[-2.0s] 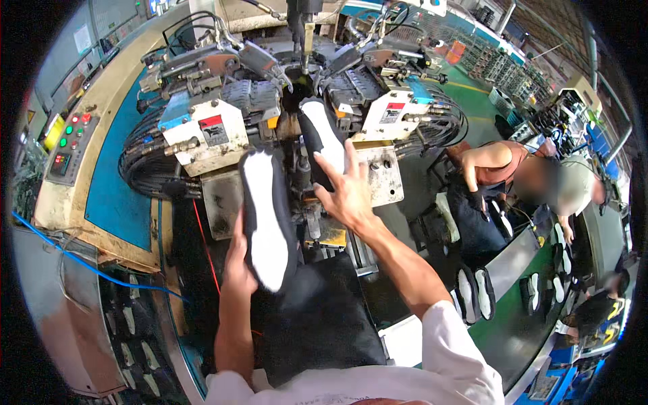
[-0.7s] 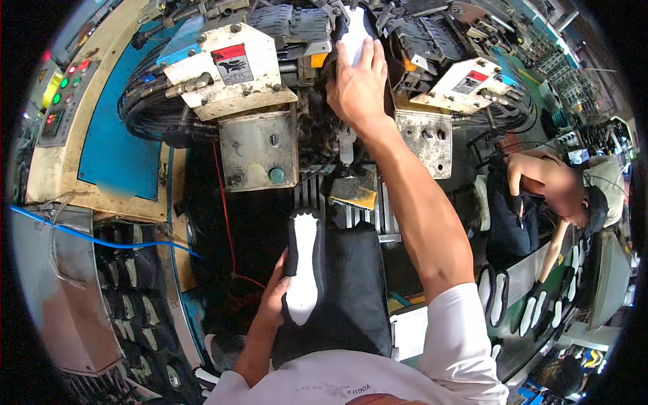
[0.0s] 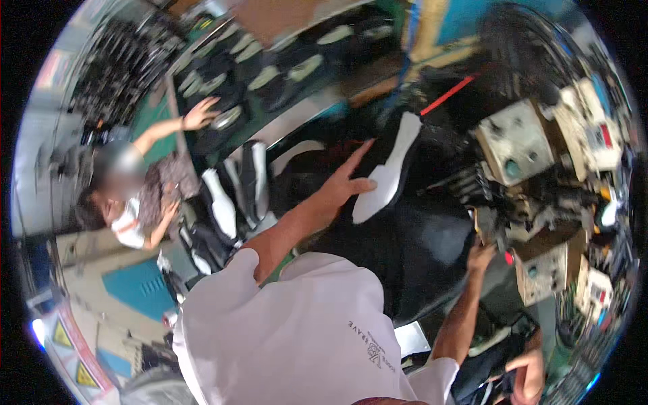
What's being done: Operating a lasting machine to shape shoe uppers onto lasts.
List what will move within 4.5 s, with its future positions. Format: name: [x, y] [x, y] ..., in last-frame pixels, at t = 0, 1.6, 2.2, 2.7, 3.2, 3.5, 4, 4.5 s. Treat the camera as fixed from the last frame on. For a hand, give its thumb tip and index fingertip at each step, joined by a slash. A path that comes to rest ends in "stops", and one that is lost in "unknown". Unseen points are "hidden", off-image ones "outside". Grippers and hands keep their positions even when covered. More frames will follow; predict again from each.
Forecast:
black shoe with white insole: hidden hidden [289, 348] [323, 354] [428, 343] [439, 307] [436, 301] [452, 297]
left hand: [362, 187]/[356, 145] [270, 120]/[275, 102] [437, 316]/[444, 321] [418, 327]/[424, 332] [454, 350]/[465, 355] [423, 342]/[472, 331] [433, 324]/[458, 330] [481, 305]/[501, 290]
right hand: [476, 226]/[486, 219] [456, 266]/[467, 261] [277, 379]/[278, 379] [322, 351]/[320, 356] [405, 338]/[431, 345] [422, 295]/[458, 305] [413, 282]/[451, 297] [435, 307]/[464, 301]

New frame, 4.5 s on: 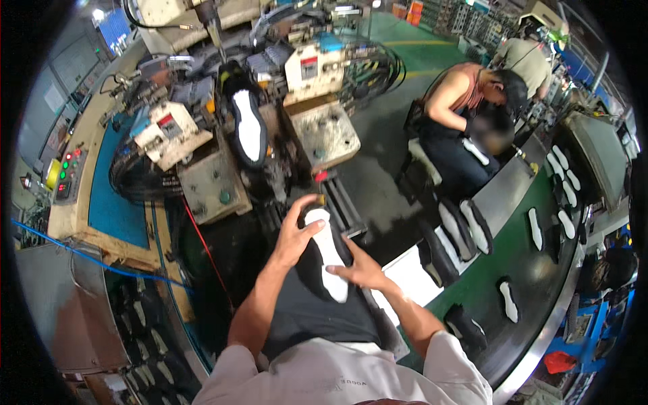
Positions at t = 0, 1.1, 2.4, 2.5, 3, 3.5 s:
black shoe with white insole: [246, 124] [246, 121] [245, 295] [248, 292] [254, 265] [235, 260]
black shoe with white insole: [326, 253] [333, 176] [253, 117] [250, 113] [241, 89] [237, 84]
left hand: [325, 226]/[317, 201] [244, 122]/[252, 122] [238, 304]/[247, 296] [243, 302]/[247, 293] [247, 278]/[250, 267] [238, 286]/[238, 262]
right hand: [330, 274]/[339, 235] [335, 218]/[330, 193] [250, 163]/[245, 135] [248, 158]/[244, 129] [234, 119]/[229, 93] [235, 117]/[228, 92]

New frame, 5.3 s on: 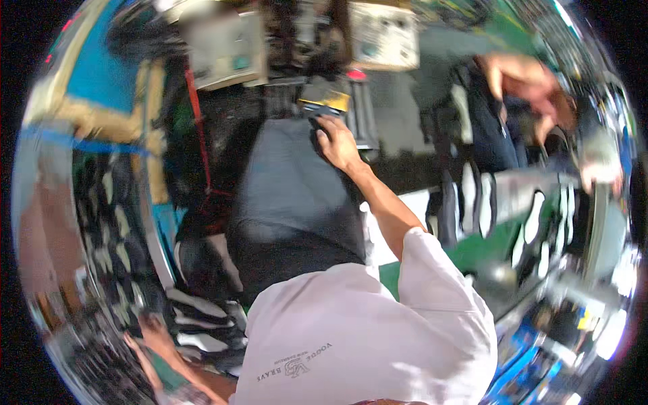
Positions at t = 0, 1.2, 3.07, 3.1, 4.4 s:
black shoe with white insole: hidden hidden [302, 5] [302, 5] [205, 98]
black shoe with white insole: hidden [400, 301] [329, 163] [329, 162] outside
left hand: [159, 318]/[149, 310] [364, 232]/[375, 223] [312, 126]/[312, 120] [312, 126]/[312, 120] [178, 109]/[199, 102]
right hand: [322, 136]/[321, 122] [396, 297]/[411, 304] [335, 212]/[322, 186] [335, 211]/[322, 185] [298, 16]/outside

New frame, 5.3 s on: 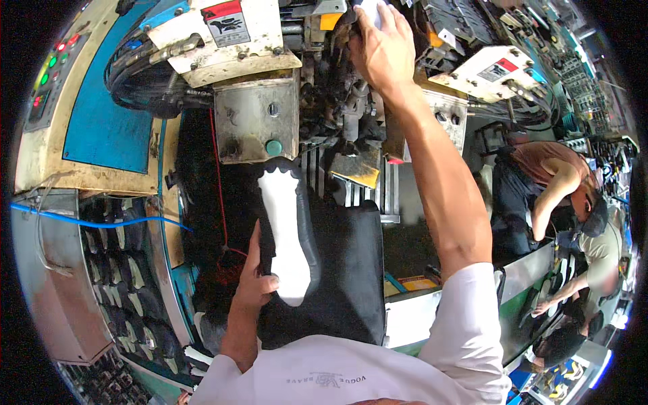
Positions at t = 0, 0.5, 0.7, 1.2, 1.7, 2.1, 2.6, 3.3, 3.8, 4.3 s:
black shoe with white insole: [286, 233] [296, 232] [262, 271] [196, 386] outside hidden hidden hidden hidden hidden
black shoe with white insole: [371, 20] [367, 4] stops
black shoe with white insole: hidden hidden hidden hidden hidden hidden hidden [423, 361] [422, 334] [377, 314]
left hand: [278, 284]/[262, 219] [290, 287]/[264, 223] [270, 309]/[233, 262] [209, 388]/[191, 389] outside outside [226, 305]/[227, 291] [386, 322]/[396, 321] [449, 293]/[456, 291] [371, 352]/[392, 319]
right hand: [359, 37]/[363, 7] [368, 21]/outside [359, 93]/[359, 62] [344, 209]/[344, 194] [336, 203]/[339, 187] [347, 214]/[345, 197] [431, 290]/[436, 280] [408, 371]/[419, 370] [405, 355]/[416, 335] [363, 317]/[402, 287]

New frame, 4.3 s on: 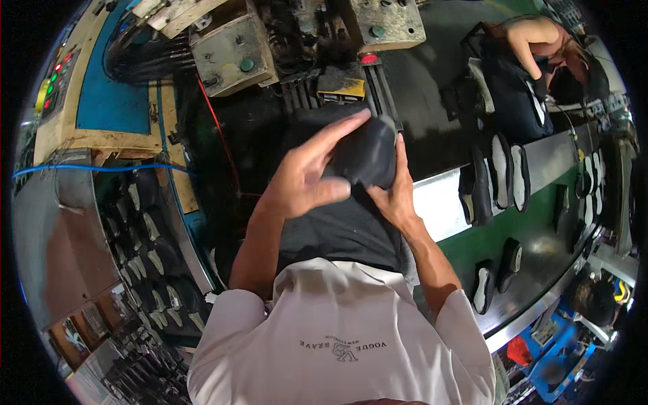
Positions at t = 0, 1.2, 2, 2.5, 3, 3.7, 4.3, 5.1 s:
black shoe with white insole: outside outside [269, 13] [230, 159] [256, 155] [274, 119] [195, 257] [317, 399]
black shoe with white insole: [364, 154] [364, 147] outside outside outside outside outside outside
left hand: [356, 177]/[361, 120] [351, 113]/[348, 109] [259, 24]/[276, 12] [205, 165]/[246, 146] [238, 158]/[275, 152] [266, 132]/[281, 125] [205, 260]/[196, 257] [301, 367]/[298, 371]
right hand: [365, 186]/[394, 139] [365, 202]/[367, 162] [335, 12]/outside [300, 11]/outside [281, 18]/outside outside [337, 108]/[329, 96] [330, 91]/[328, 83]

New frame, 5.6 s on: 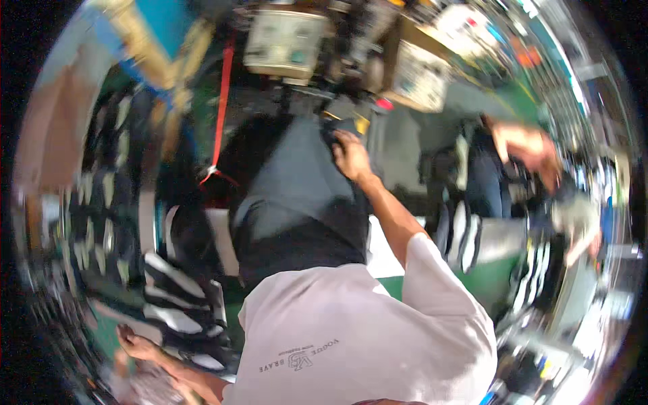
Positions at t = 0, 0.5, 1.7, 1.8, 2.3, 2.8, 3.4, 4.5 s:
black shoe with white insole: outside outside outside outside outside outside [371, 28] [292, 96]
black shoe with white insole: hidden [394, 330] [364, 210] [357, 193] [322, 175] [323, 164] [402, 144] [384, 18]
left hand: [126, 338]/[119, 330] [372, 157]/[384, 159] [399, 176]/[401, 156] [381, 157]/[385, 135] [348, 167]/[358, 136] [336, 129]/[332, 124] [364, 12]/[357, 16] [265, 122]/[273, 106]
right hand: [333, 148]/[331, 135] [417, 321]/[423, 321] [371, 225]/[378, 203] [357, 211]/[375, 182] [332, 202]/[366, 167] [341, 199]/[355, 157] [396, 159]/[407, 128] [367, 33]/[376, 11]

